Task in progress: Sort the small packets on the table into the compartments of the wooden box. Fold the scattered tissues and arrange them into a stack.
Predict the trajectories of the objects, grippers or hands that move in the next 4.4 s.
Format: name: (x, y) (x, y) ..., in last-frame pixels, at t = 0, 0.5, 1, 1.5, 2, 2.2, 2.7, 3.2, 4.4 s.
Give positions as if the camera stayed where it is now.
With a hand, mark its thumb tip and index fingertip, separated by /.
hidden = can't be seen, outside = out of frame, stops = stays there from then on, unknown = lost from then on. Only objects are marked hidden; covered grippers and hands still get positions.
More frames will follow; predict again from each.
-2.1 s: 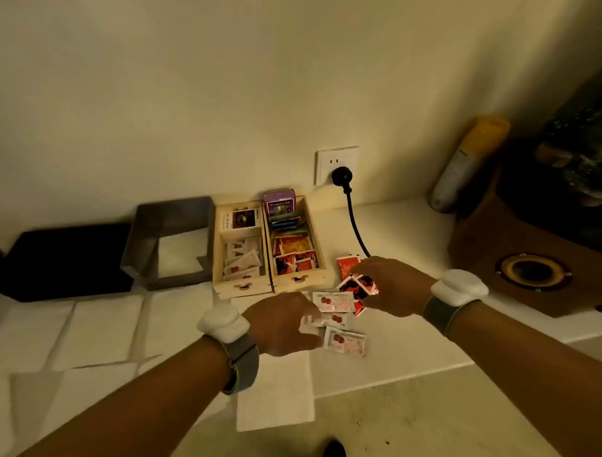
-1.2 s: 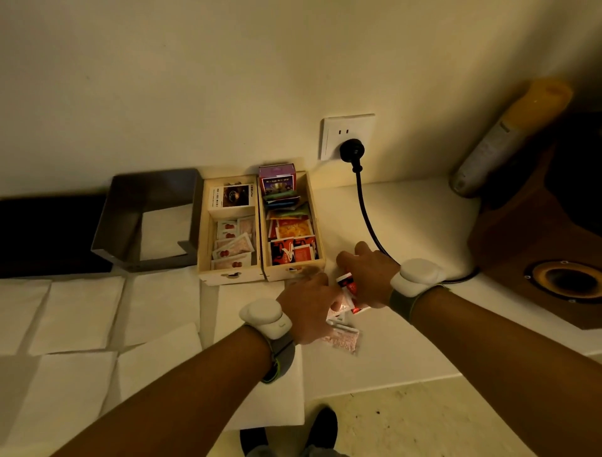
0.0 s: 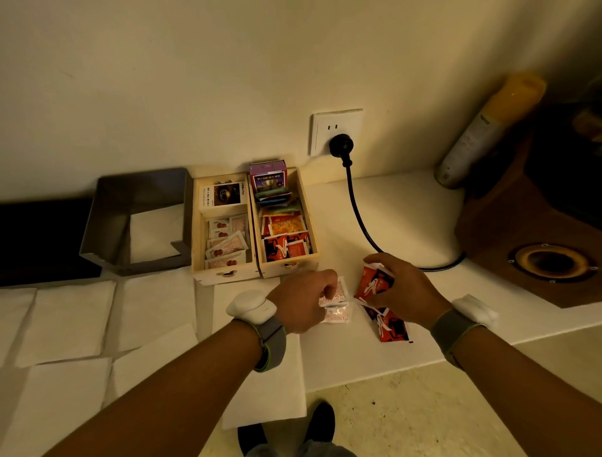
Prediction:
bunch of white and pink packets: (337, 302) (317, 283) (230, 225) (231, 231) (233, 241) (220, 240) stops
bunch of red packets: (381, 302) (379, 287) (333, 220) (286, 213) (276, 231) stops
white folded tissue: (268, 384) (268, 384) (268, 384) (268, 384) (268, 384) (268, 384) (268, 384) (267, 380) (251, 326)
left hand: (324, 306)/(330, 295) (312, 293)/(312, 281) (223, 235)/(219, 218) (228, 226)/(224, 213) (231, 236)/(229, 228) (230, 268)/(229, 258) (249, 352)/(246, 315) (247, 353)/(248, 333) (232, 309)/(217, 285)
right hand: (364, 299)/(365, 260) (367, 280)/(371, 245) (319, 213)/(321, 174) (269, 208)/(273, 173) (276, 219)/(272, 195) (268, 232)/(266, 210) (278, 316)/(278, 294) (291, 352)/(286, 336) (265, 310)/(266, 303)

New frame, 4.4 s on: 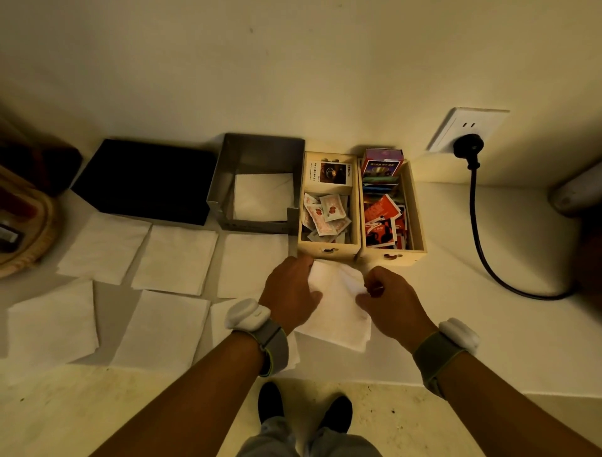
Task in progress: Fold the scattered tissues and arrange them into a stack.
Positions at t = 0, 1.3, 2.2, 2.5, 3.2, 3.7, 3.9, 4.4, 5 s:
white folded tissue: (335, 305) (324, 272) (265, 187) (266, 198) stops
white folded tissue: (53, 323) (53, 323) (53, 323) (53, 323) (53, 323) (53, 323) (53, 323) (56, 340) (66, 267)
left hand: (324, 284)/(310, 258) (309, 269)/(299, 246) (242, 163)/(232, 160) (229, 159)/(226, 155) (133, 279)/(133, 263) (45, 340)/(43, 316) (30, 332)/(29, 295) (35, 332)/(47, 302) (36, 246)/(33, 215)
right hand: (356, 294)/(360, 287) (351, 276)/(347, 257) (279, 176)/(282, 162) (275, 185)/(269, 176) (212, 286)/(222, 272) (146, 326)/(158, 299) (102, 325)/(112, 293) (52, 311)/(48, 286) (84, 265)/(112, 242)

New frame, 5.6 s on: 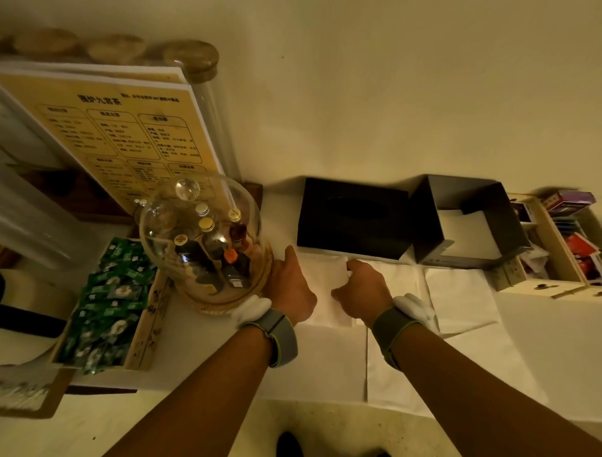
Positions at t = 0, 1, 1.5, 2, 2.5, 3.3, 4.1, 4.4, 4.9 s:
white folded tissue: (324, 290) (311, 323) (475, 352) (532, 383) (551, 393) (582, 393) (495, 301) (494, 308) (538, 316)
left hand: (307, 291)/(286, 247) (319, 331)/(299, 295) (438, 349)/(439, 325) (494, 383)/(473, 355) (504, 383)/(475, 347) (520, 377)/(477, 312) (468, 284)/(445, 268) (471, 295)/(453, 275) (492, 304)/(476, 287)
right hand: (333, 285)/(341, 268) (318, 319)/(315, 296) (463, 340)/(464, 314) (509, 363)/(509, 339) (514, 370)/(528, 360) (544, 384)/(537, 359) (489, 296)/(498, 283) (474, 303)/(486, 291) (515, 306)/(510, 276)

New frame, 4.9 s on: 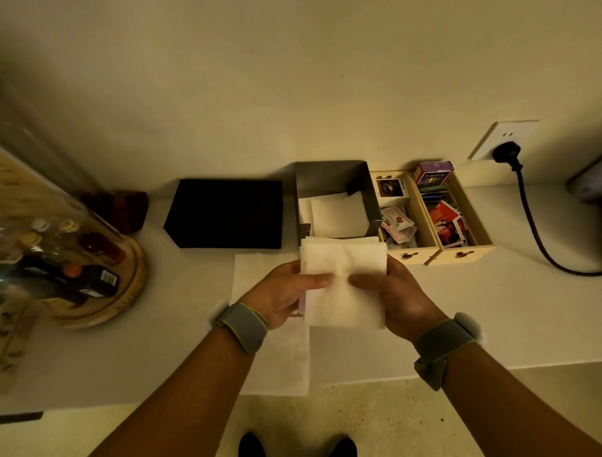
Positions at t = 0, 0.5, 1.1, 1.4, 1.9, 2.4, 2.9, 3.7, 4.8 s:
white folded tissue: (344, 284) (253, 283) (246, 279) (239, 286) (263, 357) (252, 336) (283, 322) (297, 313) (366, 323)
left hand: (333, 279)/(329, 264) (244, 274)/(244, 268) (255, 285)/(245, 262) (243, 281)/(243, 259) (263, 354)/(227, 300) (252, 346)/(245, 293) (291, 331)/(291, 301) (288, 310)/(283, 287) (341, 311)/(332, 297)
right hand: (350, 277)/(350, 250) (281, 277)/(295, 254) (268, 280)/(274, 265) (269, 282)/(285, 248) (283, 354)/(315, 326) (271, 344)/(280, 305) (291, 330)/(292, 301) (325, 331)/(331, 302) (383, 309)/(388, 310)

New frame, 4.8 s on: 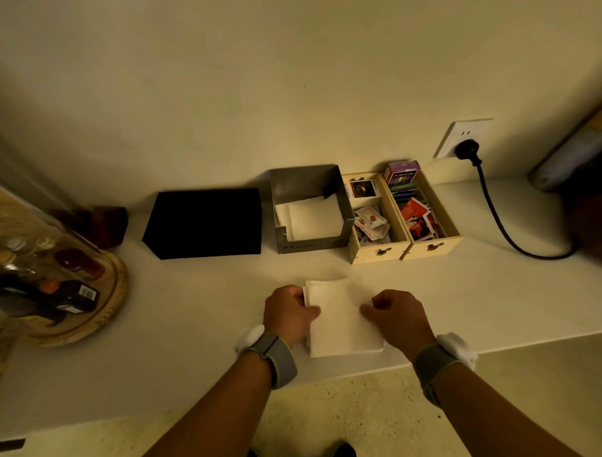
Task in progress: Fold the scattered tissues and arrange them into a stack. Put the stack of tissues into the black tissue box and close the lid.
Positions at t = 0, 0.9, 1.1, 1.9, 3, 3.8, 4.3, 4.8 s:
white folded tissue: (342, 318) (324, 306) (324, 306) (324, 306) (324, 306) (333, 315) (323, 313) (224, 329)
black tissue box: (204, 223) (204, 223) (204, 220) (188, 300) (192, 272) (195, 265) stops
left hand: (321, 309)/(312, 296) (160, 240)/(135, 235) (167, 233)/(167, 233) (142, 344)/(134, 316) (128, 261)/(120, 238) (321, 309)/(297, 292) (318, 313)/(303, 287) (226, 334)/(232, 308)
right hand: (361, 304)/(366, 305) (229, 253)/(256, 227) (227, 245)/(246, 225) (219, 338)/(240, 293) (236, 256)/(248, 223) (345, 317)/(367, 310) (328, 312)/(338, 286) (260, 323)/(264, 276)

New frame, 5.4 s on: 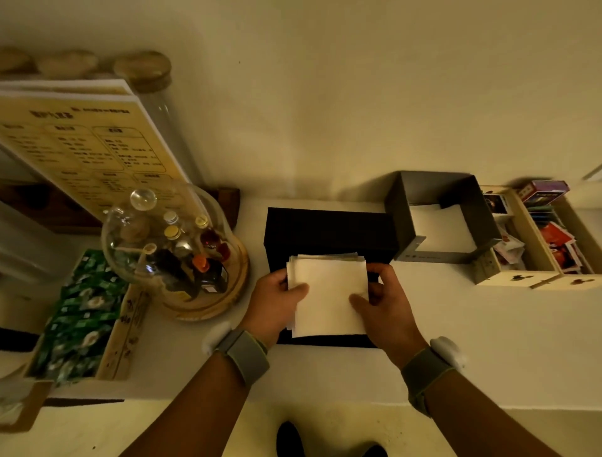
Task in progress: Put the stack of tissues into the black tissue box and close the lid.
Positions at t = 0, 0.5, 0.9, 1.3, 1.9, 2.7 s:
white folded tissue: (327, 295) (322, 287) (334, 316) (334, 316) (337, 306) (325, 196)
black tissue box: (327, 253) (327, 253) (327, 253) (330, 288) (325, 305) (324, 217)
left hand: (306, 284)/(308, 270) (306, 278)/(295, 250) (284, 237)/(256, 220) (267, 254)/(278, 275) (259, 317)/(269, 302) (275, 221)/(281, 209)
right hand: (351, 291)/(361, 266) (348, 286)/(366, 276) (418, 241)/(397, 241) (400, 286)/(395, 272) (388, 334)/(386, 308) (371, 232)/(380, 219)

